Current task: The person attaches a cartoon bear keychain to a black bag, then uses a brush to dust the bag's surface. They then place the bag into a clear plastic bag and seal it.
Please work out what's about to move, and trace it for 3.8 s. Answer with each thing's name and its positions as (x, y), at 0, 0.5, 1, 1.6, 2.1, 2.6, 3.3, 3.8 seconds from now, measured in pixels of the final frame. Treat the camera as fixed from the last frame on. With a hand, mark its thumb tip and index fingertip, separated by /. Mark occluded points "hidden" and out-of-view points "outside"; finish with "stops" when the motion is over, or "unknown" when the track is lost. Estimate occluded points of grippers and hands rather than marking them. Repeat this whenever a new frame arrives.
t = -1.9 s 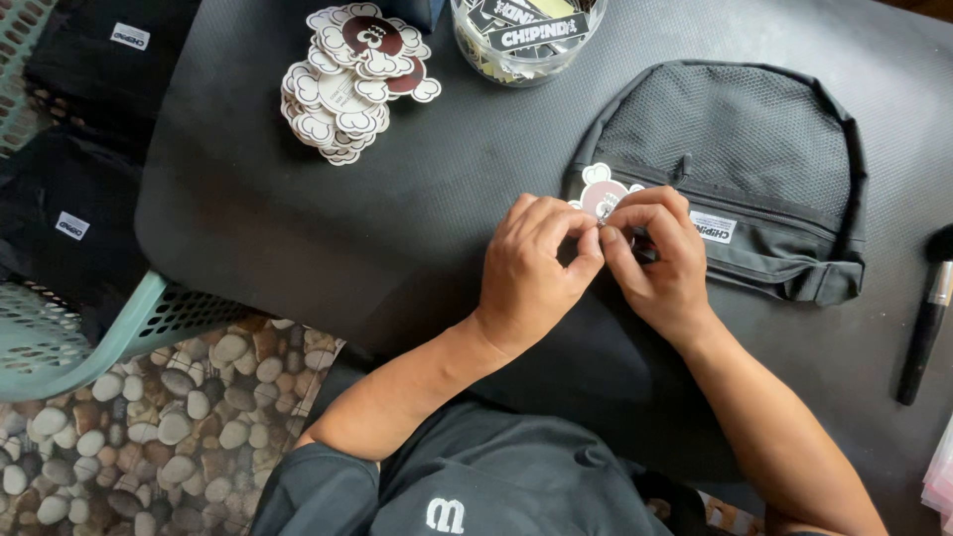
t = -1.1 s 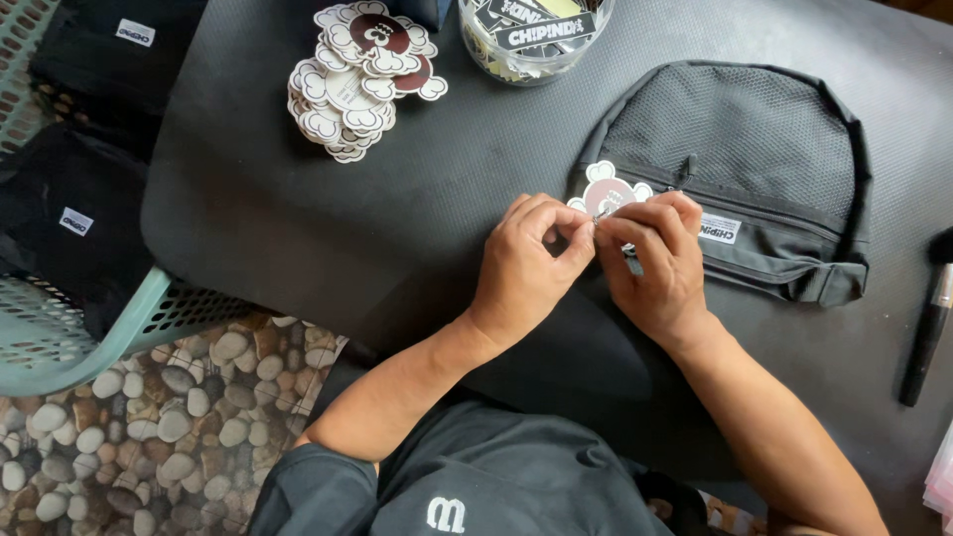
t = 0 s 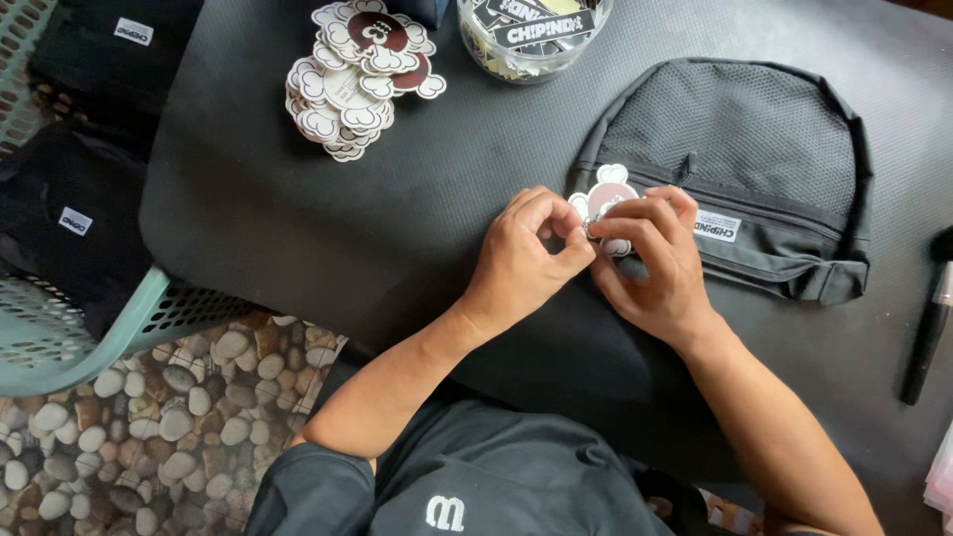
left hand: (584, 234)/(576, 234) (582, 235)/(575, 235) (579, 237)/(572, 237) (578, 233)/(572, 235) (576, 233)/(570, 235) (577, 233)/(573, 233) (579, 233)/(576, 231) (595, 233)/(597, 225)

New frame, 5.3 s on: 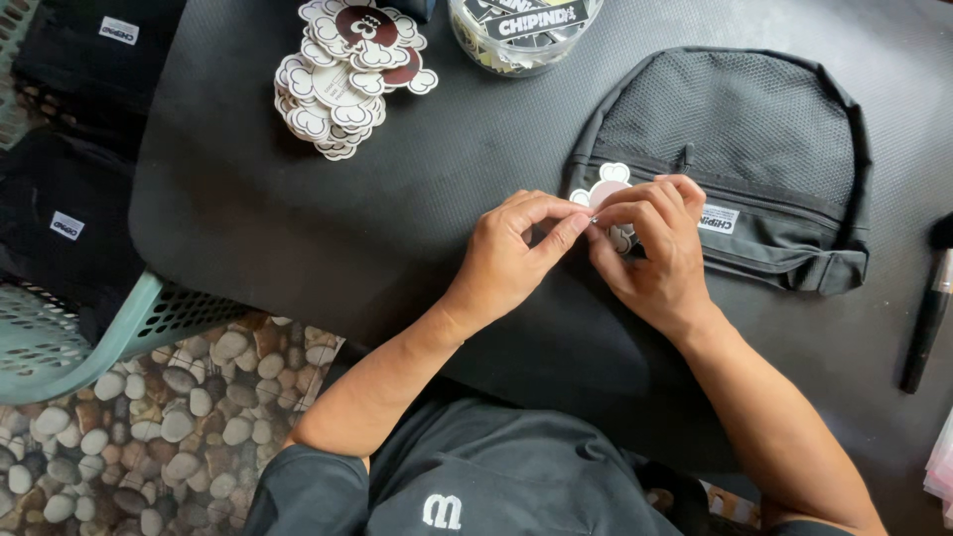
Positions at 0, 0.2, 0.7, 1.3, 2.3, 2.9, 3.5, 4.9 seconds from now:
maroon and white cartoon tag keychain: (610, 201) (610, 202) (610, 202) (610, 203) (614, 203) (617, 203) (613, 214) (639, 154)
left hand: (586, 219)/(590, 214) (584, 215)/(589, 210) (584, 213)/(587, 211) (578, 216)/(584, 211) (580, 225)/(580, 218) (578, 220)/(579, 215) (597, 219)/(592, 213) (575, 247)/(578, 196)
right hand: (585, 225)/(598, 222) (585, 224)/(600, 223) (586, 224)/(597, 224) (585, 225)/(592, 228) (586, 225)/(592, 225) (588, 223)/(594, 228) (607, 221)/(644, 185) (711, 222)/(760, 169)

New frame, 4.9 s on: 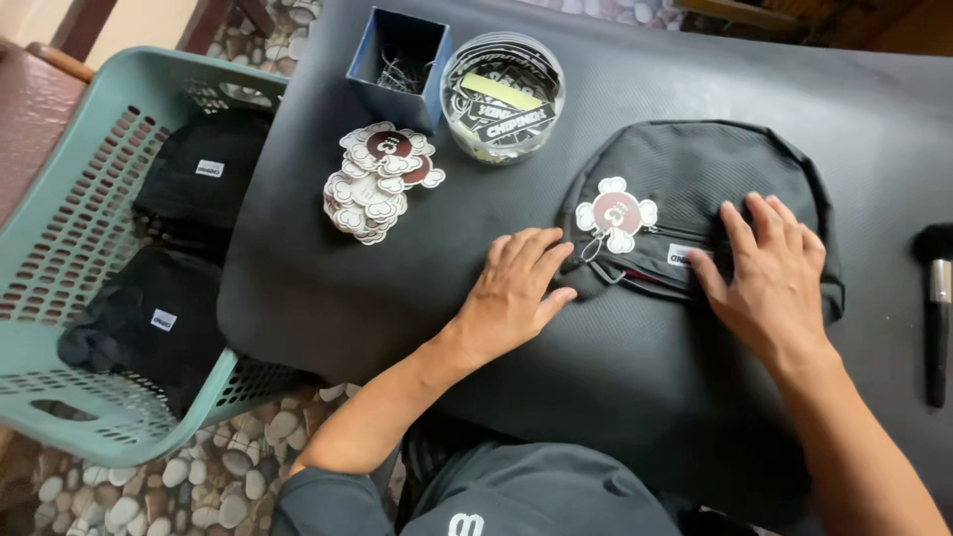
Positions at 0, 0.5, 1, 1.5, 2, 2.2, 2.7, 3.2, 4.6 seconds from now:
maroon and white cartoon tag keychain: (616, 214) (616, 214) (616, 214) (640, 250) (630, 254) stops
black makeup brush: (938, 311) (938, 304) outside (830, 260) (801, 171) (910, 140) outside (939, 281) (840, 268)
left hand: (573, 292)/(567, 249) (570, 287)/(567, 243) (637, 259)/(618, 182) (657, 265)/(673, 225) (591, 204)/(590, 173) (589, 202)/(591, 174) (591, 203)/(594, 175) (592, 203)/(595, 175) (615, 222)/(591, 178)
right hand: (693, 258)/(726, 209) (908, 313)/outside outside (839, 297)/(856, 284) (795, 178)/(792, 171) (897, 161)/(908, 144) outside outside (859, 284)/(854, 269)

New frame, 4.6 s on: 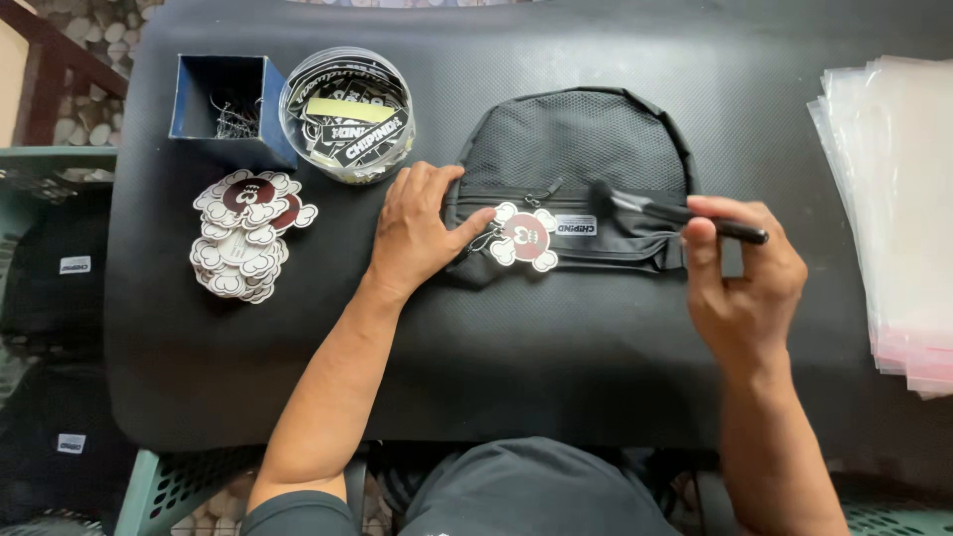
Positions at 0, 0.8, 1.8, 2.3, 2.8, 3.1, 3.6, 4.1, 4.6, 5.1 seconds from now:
black makeup brush: (673, 214) (756, 214) (636, 154) (741, 231) (773, 243) (763, 253) (621, 181) (736, 142) (786, 145) (732, 156)
left hand: (492, 213)/(459, 175) (486, 209)/(460, 173) (489, 210)/(456, 171) (483, 205)/(459, 175) (478, 221)/(450, 184) (483, 287)/(456, 220) (486, 289)/(455, 223) (485, 295)/(456, 221) (484, 292)/(515, 241) (486, 291)/(514, 242)
right hand: (698, 221)/(694, 207) (779, 217)/(784, 211) (643, 170)/(640, 154) (784, 239)/(774, 236) (791, 257)/(794, 253) (783, 266)/(784, 260) (629, 201)/(625, 179) (736, 162)/(736, 139) (764, 174)/(758, 162) (713, 205)/(720, 173)

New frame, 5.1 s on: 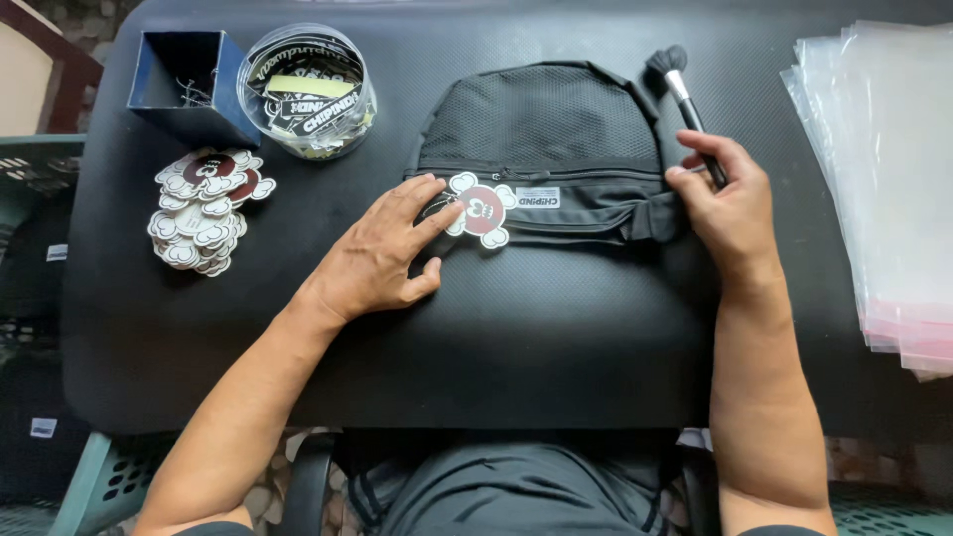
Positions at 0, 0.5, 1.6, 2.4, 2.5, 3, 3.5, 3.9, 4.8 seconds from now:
black zippered pouch bag: (543, 158) (569, 150) (557, 177) (552, 195) (550, 194) (548, 194) (550, 194) (552, 193) outside
black makeup brush: (689, 116) (702, 98) (808, 104) (583, 199) (674, 126) (631, 229) (638, 196) (671, 119) (762, 118)
left hand: (435, 260)/(460, 205) (523, 263)/(483, 195) (499, 152)/(490, 178) (480, 162)/(484, 168) (481, 155)/(472, 174) (480, 156)/(479, 172) (481, 156)/(480, 172) (480, 156)/(480, 171) (488, 75)/(529, 62)
right hand: (674, 170)/(679, 136) (721, 149)/(719, 116) (774, 130)/(788, 132) (619, 188)/(608, 207) (683, 151)/(696, 124) (669, 238)/(647, 229) (668, 199)/(656, 204) (654, 154)/(649, 136) (779, 133)/(773, 117)

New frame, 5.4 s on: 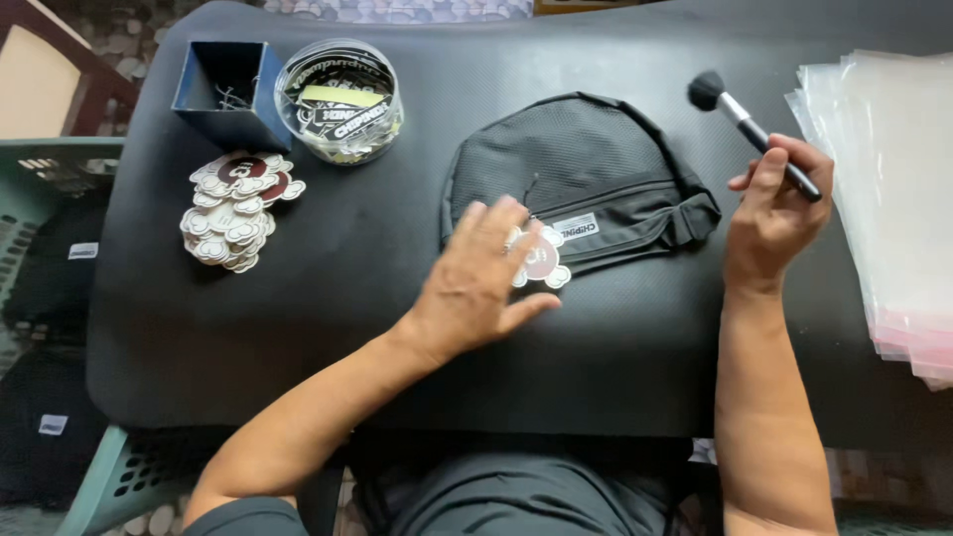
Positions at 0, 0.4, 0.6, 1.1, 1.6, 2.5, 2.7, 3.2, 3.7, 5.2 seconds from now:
black makeup brush: (755, 136) (592, 193) (622, 148) (746, 175) (583, 181) (782, 199) (773, 177) (417, 214) (406, 218) (786, 217)
left hand: (559, 305)/(538, 227) (513, 283)/(467, 201) (502, 274)/(452, 197) (492, 277)/(463, 206) (499, 260)/(477, 187) (501, 261)/(468, 184) (497, 255)/(466, 183) (432, 199)/(440, 179) (426, 187)/(415, 176) (459, 161)/(448, 137)
right hand: (780, 152)/(774, 145) (598, 205)/(592, 184) (602, 159)/(596, 143) (741, 166)/(737, 176) (591, 187)/(581, 175) (791, 238)/(808, 210) (775, 235)/(764, 200) (447, 326)/(440, 274) (816, 195)/(844, 183) outside

